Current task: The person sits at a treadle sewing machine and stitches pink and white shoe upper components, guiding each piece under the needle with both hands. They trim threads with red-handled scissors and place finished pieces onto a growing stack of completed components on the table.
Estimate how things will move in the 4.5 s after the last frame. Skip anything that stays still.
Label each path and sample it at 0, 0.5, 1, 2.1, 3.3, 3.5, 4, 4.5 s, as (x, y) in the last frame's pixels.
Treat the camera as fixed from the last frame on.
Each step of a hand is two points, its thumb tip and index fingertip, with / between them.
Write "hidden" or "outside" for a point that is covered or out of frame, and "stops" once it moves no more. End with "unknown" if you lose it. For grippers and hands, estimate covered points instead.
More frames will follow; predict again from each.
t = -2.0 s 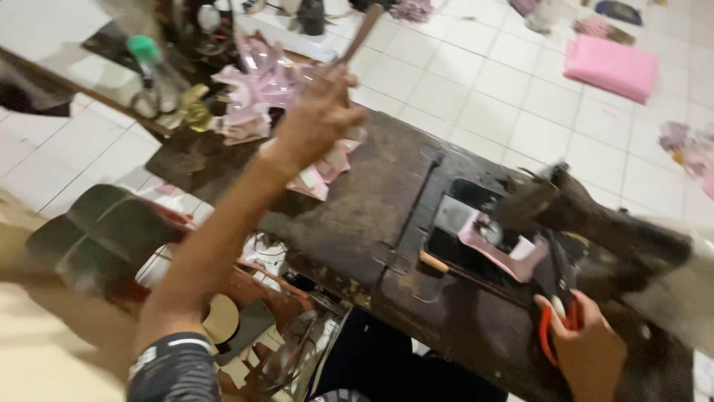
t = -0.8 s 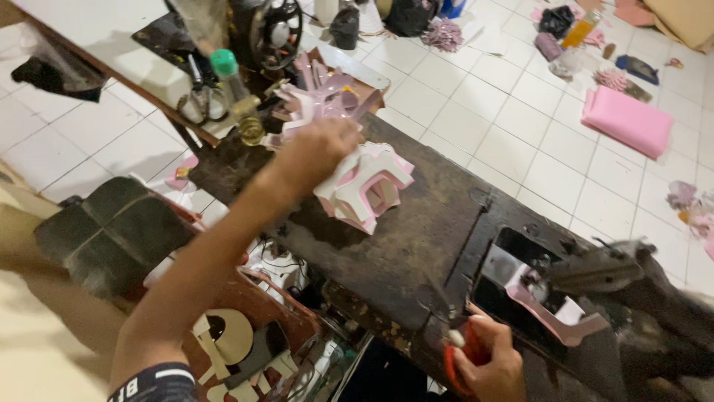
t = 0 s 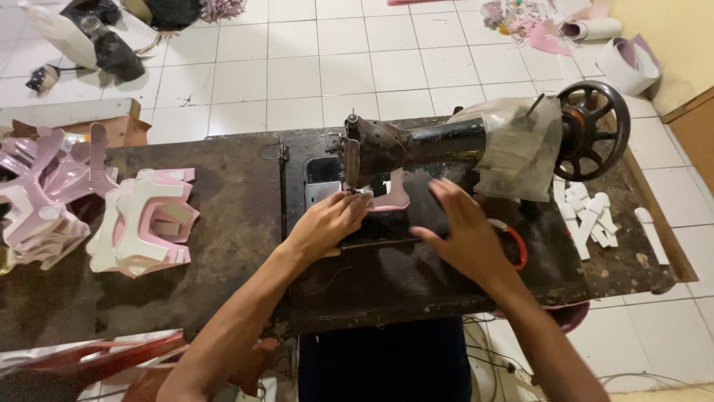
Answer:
pink U-shaped shoe upper piece: (386, 201) (372, 188) (379, 192) (371, 215) (366, 218) (361, 216) (358, 216) (357, 211)
left hand: (362, 216)/(366, 196) (348, 212)/(357, 185) (367, 203)/(365, 191) (365, 236)/(371, 212) (344, 217)/(350, 204) (345, 216)/(350, 203) (356, 241)/(359, 223) (348, 233)/(358, 214)
right hand: (417, 230)/(436, 187) (366, 201)/(365, 192) (372, 204)/(371, 191) (386, 181)/(381, 182) (383, 235)/(403, 230) (381, 234)/(371, 222) (381, 239)/(380, 228) (382, 234)/(379, 223)

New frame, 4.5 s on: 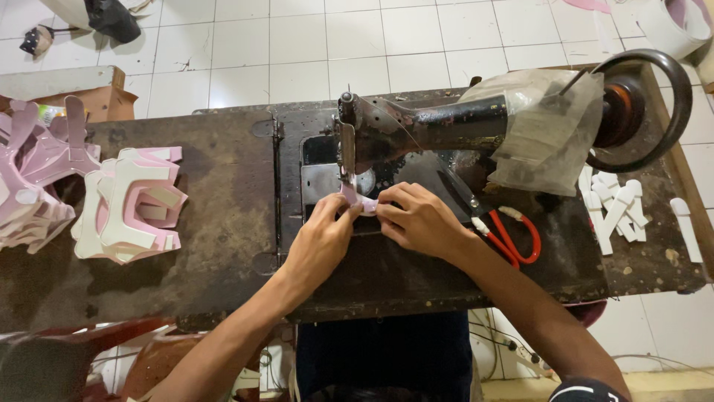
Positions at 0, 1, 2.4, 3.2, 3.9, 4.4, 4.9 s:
pink U-shaped shoe upper piece: (357, 200) (357, 192) (346, 184) (311, 195) (303, 180) (301, 152) (309, 158)
left hand: (346, 224)/(358, 203) (333, 227)/(344, 191) (342, 189)/(344, 160) (350, 212)/(342, 206) (348, 194)/(332, 176) (339, 184)/(329, 173) (302, 168)/(293, 147)
right hand: (383, 225)/(380, 213) (380, 225)/(364, 207) (382, 158)/(378, 155) (383, 161)/(378, 167) (382, 170)/(382, 150) (656, 71)/(673, 48) (634, 45)/(637, 40)

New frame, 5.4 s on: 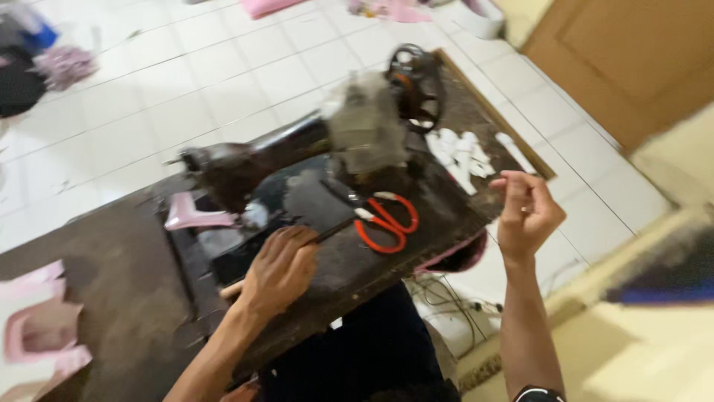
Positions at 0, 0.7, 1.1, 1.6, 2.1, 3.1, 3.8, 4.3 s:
small white and pink strap: (514, 153) (514, 153) (514, 153) (512, 159) (505, 170) (315, 265) (283, 287) (291, 270)
left hand: (310, 253)/(312, 244) (438, 174)/(444, 165) (445, 178)/(449, 169) (443, 177)/(446, 167) (419, 221)/(420, 206) (307, 255)/(307, 249) (279, 271)/(270, 273) (268, 261)/(265, 246)
right hand: (516, 175)/(507, 174) (472, 186)/(478, 177) (506, 165)/(516, 161) (507, 173)/(518, 168) (503, 191)/(516, 183) (320, 256)/(315, 241) (360, 219)/(362, 208) (337, 310)/(327, 275)

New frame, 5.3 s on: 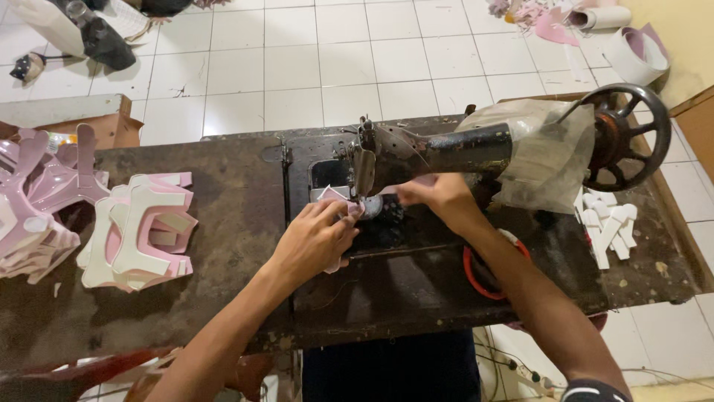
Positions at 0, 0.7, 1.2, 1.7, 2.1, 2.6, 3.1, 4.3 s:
pink U-shaped shoe upper piece: (338, 201) (337, 201) (334, 197) (336, 198) (336, 196) (336, 193) (334, 193) (394, 230)
small white and pink strap: (382, 192) (378, 206) (385, 203) (385, 202) (385, 205) (372, 204) (382, 202) hidden
left hand: (354, 242)/(356, 217) (346, 245)/(347, 229) (347, 239)/(355, 207) (349, 236)/(356, 207) (346, 231)/(350, 212) (346, 229)/(349, 214) (348, 224)/(349, 212) (358, 229)/(352, 215)
right hand: (405, 196)/(402, 187) (378, 203)/(380, 200) (395, 207)/(398, 193) (646, 121)/(648, 105) (440, 204)/(435, 190) (386, 205)/(388, 201) (383, 210)/(373, 199) (381, 165)/(386, 111)

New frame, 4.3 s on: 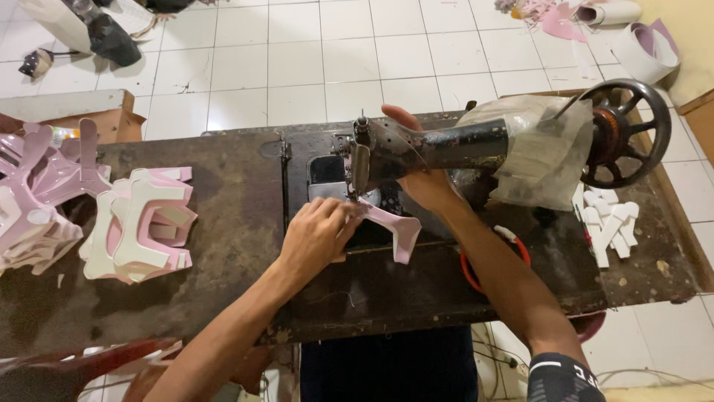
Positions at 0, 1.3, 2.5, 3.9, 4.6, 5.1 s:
pink U-shaped shoe upper piece: (393, 224) (384, 225) (364, 209) (368, 206) (325, 170) (324, 157)
left hand: (357, 223)/(351, 209) (345, 215)/(344, 206) (342, 204)/(339, 195) (348, 208)/(340, 203) (350, 222)/(343, 188) (351, 226)/(343, 183)
right hand: (379, 159)/(384, 105) (386, 171)/(376, 169) (386, 171)/(384, 168) (386, 174)/(383, 176) (375, 221)/(366, 211) (376, 219)/(366, 210)

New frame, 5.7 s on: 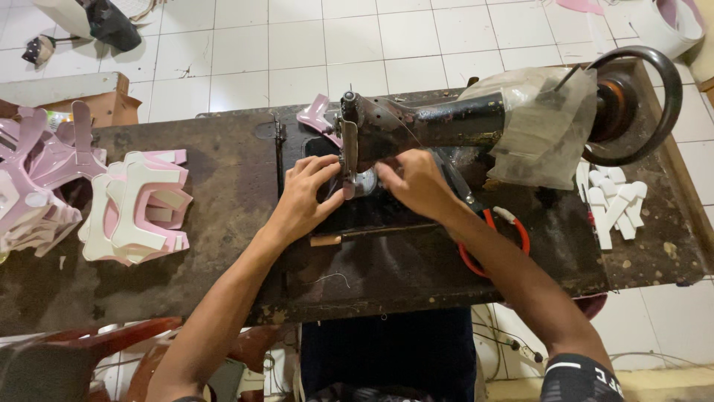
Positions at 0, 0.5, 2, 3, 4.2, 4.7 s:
pink U-shaped shoe upper piece: (318, 119) (311, 119) (367, 270) (383, 231) (379, 201) (378, 198)
left hand: (343, 195)/(340, 166) (344, 186)/(343, 165) (355, 217)/(350, 201) (350, 216)/(342, 184) (349, 186)/(330, 160) (339, 187)/(323, 191)
right hand: (379, 169)/(384, 175) (381, 152)/(374, 146) (384, 152)/(376, 155) (374, 198)/(362, 190) (636, 63)/(646, 56) (394, 180)/(394, 170)

